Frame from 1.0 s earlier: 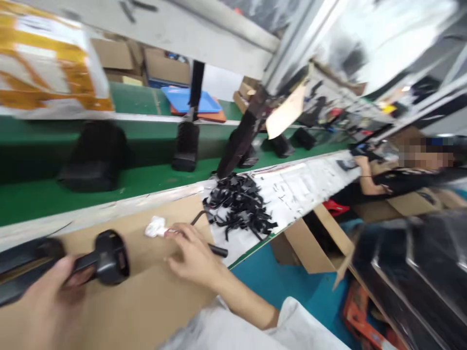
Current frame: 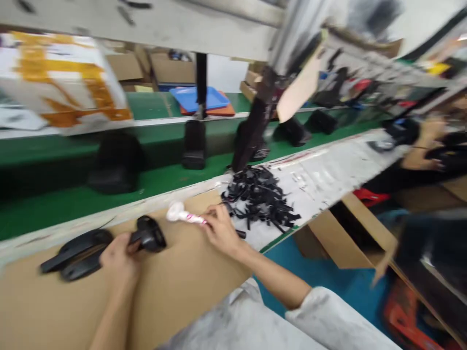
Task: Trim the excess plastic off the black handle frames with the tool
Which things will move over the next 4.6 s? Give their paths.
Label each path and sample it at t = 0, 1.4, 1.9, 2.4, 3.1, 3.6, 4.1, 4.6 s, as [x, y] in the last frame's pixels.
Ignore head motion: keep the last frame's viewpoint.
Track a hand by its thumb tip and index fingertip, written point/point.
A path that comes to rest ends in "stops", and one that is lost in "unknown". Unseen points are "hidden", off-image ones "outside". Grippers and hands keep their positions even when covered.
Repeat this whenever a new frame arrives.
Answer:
black plastic handle frame: [148, 234] [155, 236] [131, 247] [151, 252] [171, 238] [157, 233] [157, 237] [146, 231]
hammer with white wrapped head: [198, 221] [198, 245] [195, 243] [193, 241] [199, 233] [202, 238] [194, 251] [192, 239]
left hand: [128, 225]/[133, 241] [141, 229]/[148, 245] [84, 239]/[102, 264] [110, 238]/[143, 249] [181, 253]/[177, 255] [149, 225]/[148, 245] [146, 227]/[152, 243] [120, 224]/[135, 240]
right hand: [201, 224]/[197, 221] [192, 254]/[192, 247] unknown

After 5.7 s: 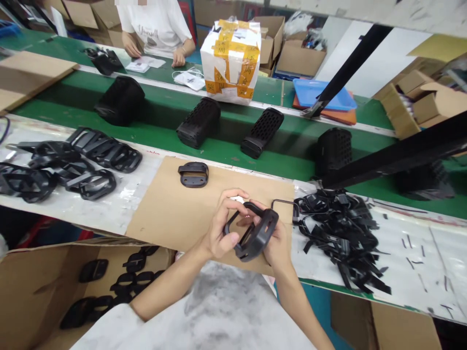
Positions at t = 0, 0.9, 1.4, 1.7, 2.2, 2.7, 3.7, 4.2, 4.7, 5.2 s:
black plastic handle frame: [252, 231] [249, 229] [108, 189] [57, 167] [53, 157] stops
hammer with white wrapped head: hidden [242, 208] [241, 211] [240, 213] [239, 217] [248, 200] stops
black plastic handle frame: [193, 174] [193, 174] [193, 174] [193, 174] [193, 174] [196, 173] [237, 221] [242, 227] [243, 231] [245, 223]
left hand: [239, 235]/[245, 218] [227, 222]/[227, 229] [92, 200]/[92, 204] [50, 170]/[50, 171] [74, 161]/[81, 157] [198, 167]/[199, 166] [237, 215]/[239, 213] [242, 222]/[244, 217] [240, 217]/[242, 221] [240, 213]/[243, 209]

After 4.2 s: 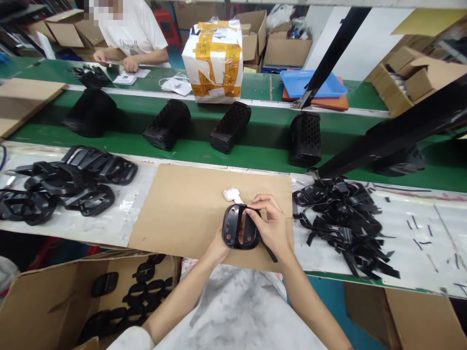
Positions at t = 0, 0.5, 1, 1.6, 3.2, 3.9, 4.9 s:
hammer with white wrapped head: [239, 202] [239, 202] [239, 202] [239, 202] [239, 202] [248, 210] [251, 218]
black plastic handle frame: [241, 227] [241, 230] [242, 222] [241, 225] [253, 217] [216, 186] [237, 191]
left hand: [240, 221]/[243, 216] [237, 217]/[241, 221] [237, 213]/[240, 208] [230, 206]/[232, 216] [231, 221]/[235, 231] [208, 175]/[203, 193] [231, 181]/[229, 197]
right hand: [249, 208]/[249, 208] [249, 212]/[252, 212] [238, 239]/[251, 199] [240, 233]/[247, 199] [259, 224]/[259, 187] [255, 219]/[261, 221] [257, 223]/[255, 213]

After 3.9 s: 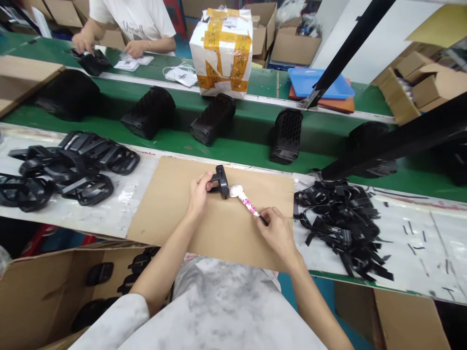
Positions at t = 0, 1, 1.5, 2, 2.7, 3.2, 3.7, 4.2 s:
hammer with white wrapped head: [251, 208] [254, 216] [264, 216] [277, 215] [274, 208] [273, 209] [274, 212] [265, 210]
black plastic handle frame: [219, 182] [239, 188] [235, 190] [226, 202] [251, 201] [243, 189] [246, 190] [233, 190]
left hand: [212, 171]/[206, 189] [235, 178]/[231, 194] [225, 173]/[220, 192] [201, 168]/[204, 199] [239, 208]/[238, 190] [239, 181]/[231, 194] [243, 184]/[235, 197] [218, 173]/[214, 193]
right hand: [256, 217]/[262, 220] [259, 221]/[256, 211] unknown

